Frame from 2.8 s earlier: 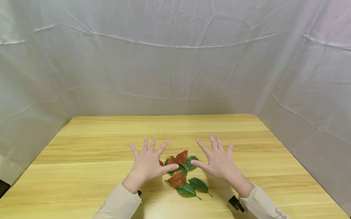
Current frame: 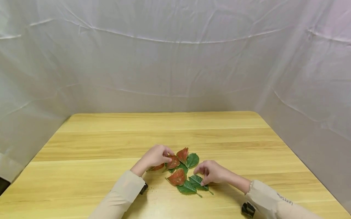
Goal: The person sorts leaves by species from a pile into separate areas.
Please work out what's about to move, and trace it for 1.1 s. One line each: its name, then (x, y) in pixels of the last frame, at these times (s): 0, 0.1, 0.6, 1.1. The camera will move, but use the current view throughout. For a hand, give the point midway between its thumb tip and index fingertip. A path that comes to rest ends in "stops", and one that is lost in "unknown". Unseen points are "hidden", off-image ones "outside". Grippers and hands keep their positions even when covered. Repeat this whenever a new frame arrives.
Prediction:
red leaf with pale spots: (173, 162) (173, 162) (172, 160) (171, 150)
left hand: (174, 158) (174, 158) (174, 156) (172, 148)

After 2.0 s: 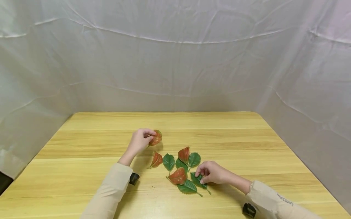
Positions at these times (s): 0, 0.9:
red leaf with pale spots: (156, 137) (136, 131)
left hand: (156, 136) (136, 128)

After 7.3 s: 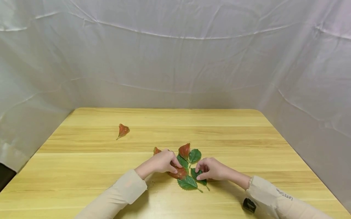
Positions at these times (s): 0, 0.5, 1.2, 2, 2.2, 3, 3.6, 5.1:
green serrated leaf: (199, 176) (200, 176) (204, 173) (203, 146) (201, 142) (197, 133) stops
right hand: (198, 176) (200, 177) (203, 171) (204, 145) (203, 142) (199, 132) (196, 130) (201, 138)

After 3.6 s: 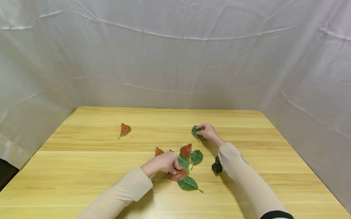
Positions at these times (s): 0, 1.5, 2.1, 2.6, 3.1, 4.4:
left hand: (179, 172) (180, 172) (180, 172) (180, 172) (180, 172) (180, 159)
right hand: (197, 131) (202, 138) (201, 148) (201, 153) (199, 155) (200, 156)

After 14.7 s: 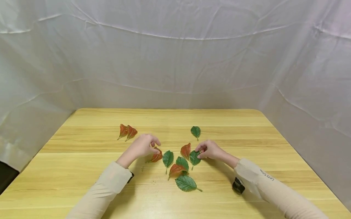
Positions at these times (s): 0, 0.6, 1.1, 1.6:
left hand: (161, 149) (159, 154) (158, 156) (157, 156)

